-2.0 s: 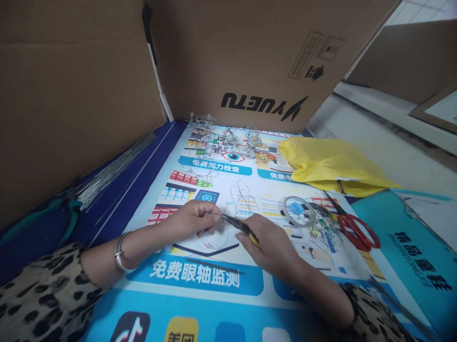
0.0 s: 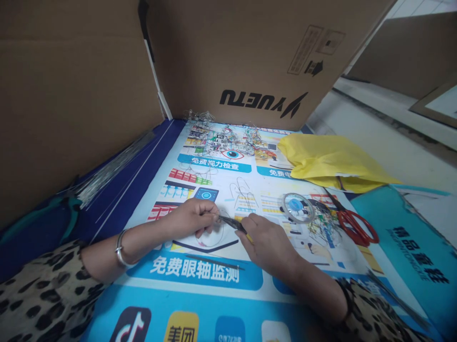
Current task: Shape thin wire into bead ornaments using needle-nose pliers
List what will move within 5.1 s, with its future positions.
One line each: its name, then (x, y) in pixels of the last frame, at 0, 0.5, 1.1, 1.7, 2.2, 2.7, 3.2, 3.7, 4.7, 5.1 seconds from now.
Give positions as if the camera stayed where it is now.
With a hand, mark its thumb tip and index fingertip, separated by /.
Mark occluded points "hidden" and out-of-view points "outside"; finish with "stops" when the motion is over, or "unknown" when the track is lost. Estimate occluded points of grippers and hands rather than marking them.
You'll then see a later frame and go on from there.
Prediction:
yellow-handled needle-nose pliers: (239, 225) (238, 225) (238, 225) (237, 225) (237, 225) (237, 225) (243, 224) (251, 218) (237, 213) (247, 203)
thin wire bead ornament piece: (218, 218) (219, 217) (219, 218) (218, 217) (219, 217) (219, 217) (220, 214) (221, 213) (215, 200) (219, 203)
left hand: (220, 220)/(215, 225) (220, 219)/(216, 225) (220, 219)/(216, 225) (220, 219)/(215, 224) (220, 218)/(216, 224) (220, 218)/(216, 224) (219, 214)/(215, 220) (219, 215)/(217, 222) (212, 196)/(211, 207) (218, 204)/(215, 212)
right hand: (239, 232)/(240, 228) (239, 232)/(242, 229) (239, 232)/(242, 230) (239, 231)/(241, 229) (240, 231)/(242, 230) (240, 230)/(241, 229) (243, 232)/(244, 226) (249, 225)/(252, 224) (223, 225)/(231, 212) (239, 211)/(243, 208)

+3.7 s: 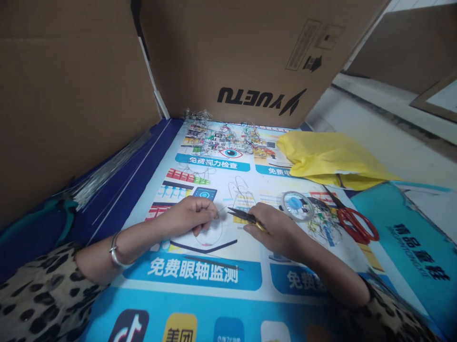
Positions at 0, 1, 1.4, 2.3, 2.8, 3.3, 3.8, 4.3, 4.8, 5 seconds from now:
yellow-handled needle-nose pliers: (249, 218) (235, 212) (245, 202) (248, 218) (249, 220) (243, 221) stops
thin wire bead ornament piece: (219, 213) (213, 200) (217, 203) (223, 216) (218, 218) (218, 217) (222, 223) (220, 216) (223, 212) (223, 211)
left hand: (217, 215)/(215, 222) (209, 196)/(208, 207) (215, 204)/(213, 213) (218, 212)/(214, 220) (218, 218)/(219, 226) (220, 216)/(222, 223) (224, 219)/(221, 231) (217, 212)/(218, 219) (220, 209)/(222, 214) (221, 207)/(225, 214)
right hand: (248, 225)/(251, 223) (221, 225)/(229, 212) (237, 211)/(241, 207) (246, 226)/(249, 228) (246, 228)/(250, 232) (236, 234)/(243, 236) (239, 227)/(251, 235) (242, 229)/(253, 236) (241, 226)/(256, 235) (242, 226)/(257, 236)

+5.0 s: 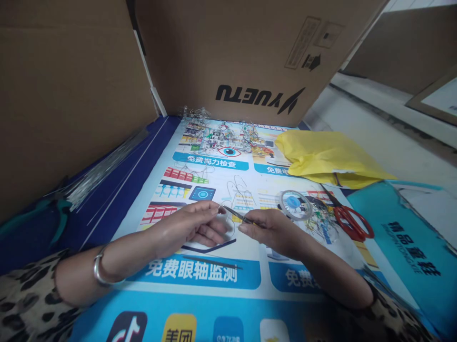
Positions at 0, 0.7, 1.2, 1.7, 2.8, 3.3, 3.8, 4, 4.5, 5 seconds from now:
yellow-handled needle-nose pliers: (244, 219) (240, 223) (238, 223) (238, 222) (239, 219) (229, 201) (240, 195) (240, 195) (237, 198) (233, 201)
left hand: (221, 207)/(224, 214) (224, 213)/(229, 228) (223, 210)/(224, 223) (223, 212)/(220, 223) (217, 205)/(214, 211) (222, 210)/(219, 219) (217, 206)/(212, 219) (217, 208)/(211, 220) (222, 214)/(219, 224) (223, 214)/(219, 226)
right hand: (241, 226)/(257, 235) (238, 231)/(246, 238) (232, 228)/(243, 237) (231, 228)/(241, 236) (234, 227)/(243, 233) (224, 210)/(226, 214) (233, 203)/(235, 209) (233, 204)/(236, 209) (231, 206)/(232, 212) (228, 208)/(230, 214)

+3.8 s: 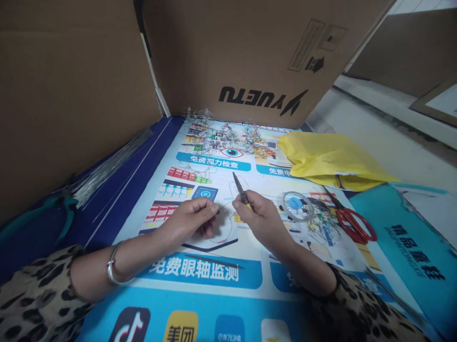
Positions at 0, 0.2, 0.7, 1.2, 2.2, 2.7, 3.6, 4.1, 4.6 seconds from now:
yellow-handled needle-nose pliers: (243, 195) (242, 195) (240, 198) (235, 201) (230, 201) (227, 199) (218, 197) (219, 193) (221, 191)
thin wire bead ornament piece: (223, 207) (222, 208) (226, 212) (223, 213) (221, 211) (222, 212) (212, 204) (216, 211) (221, 214)
left hand: (220, 206)/(215, 218) (220, 208)/(214, 219) (225, 213)/(221, 223) (226, 214)/(221, 225) (223, 210)/(219, 223) (224, 209)/(220, 220) (214, 213)/(218, 212) (216, 214)/(220, 216) (223, 212)/(219, 222)
right hand: (236, 203)/(238, 208) (236, 204)/(238, 209) (233, 206)/(235, 212) (230, 208)/(232, 214) (226, 207)/(229, 214) (227, 207)/(228, 211) (216, 203)/(220, 204) (219, 202)/(220, 203) (223, 199)/(223, 200)

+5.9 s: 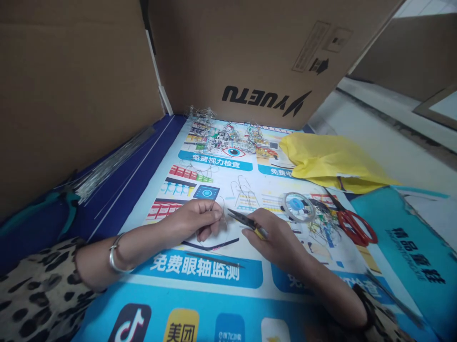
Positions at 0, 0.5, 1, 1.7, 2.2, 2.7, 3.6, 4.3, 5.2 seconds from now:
yellow-handled needle-nose pliers: (250, 223) (244, 229) (238, 219) (231, 196) stops
thin wire bead ornament piece: (224, 213) (223, 220) (220, 212) (216, 188) (215, 191) stops
left hand: (225, 213)/(220, 223) (226, 219)/(221, 227) (224, 210)/(219, 219) (218, 186)/(214, 194) (217, 189)/(213, 194) (216, 191)/(213, 197) (218, 193)/(212, 199) (216, 190)/(214, 196) (216, 191)/(211, 198)
right hand: (247, 230)/(246, 225) (242, 233)/(241, 230) (239, 224)/(241, 222) (241, 200)/(237, 198) (240, 201)/(237, 198) (235, 204)/(238, 201) stops

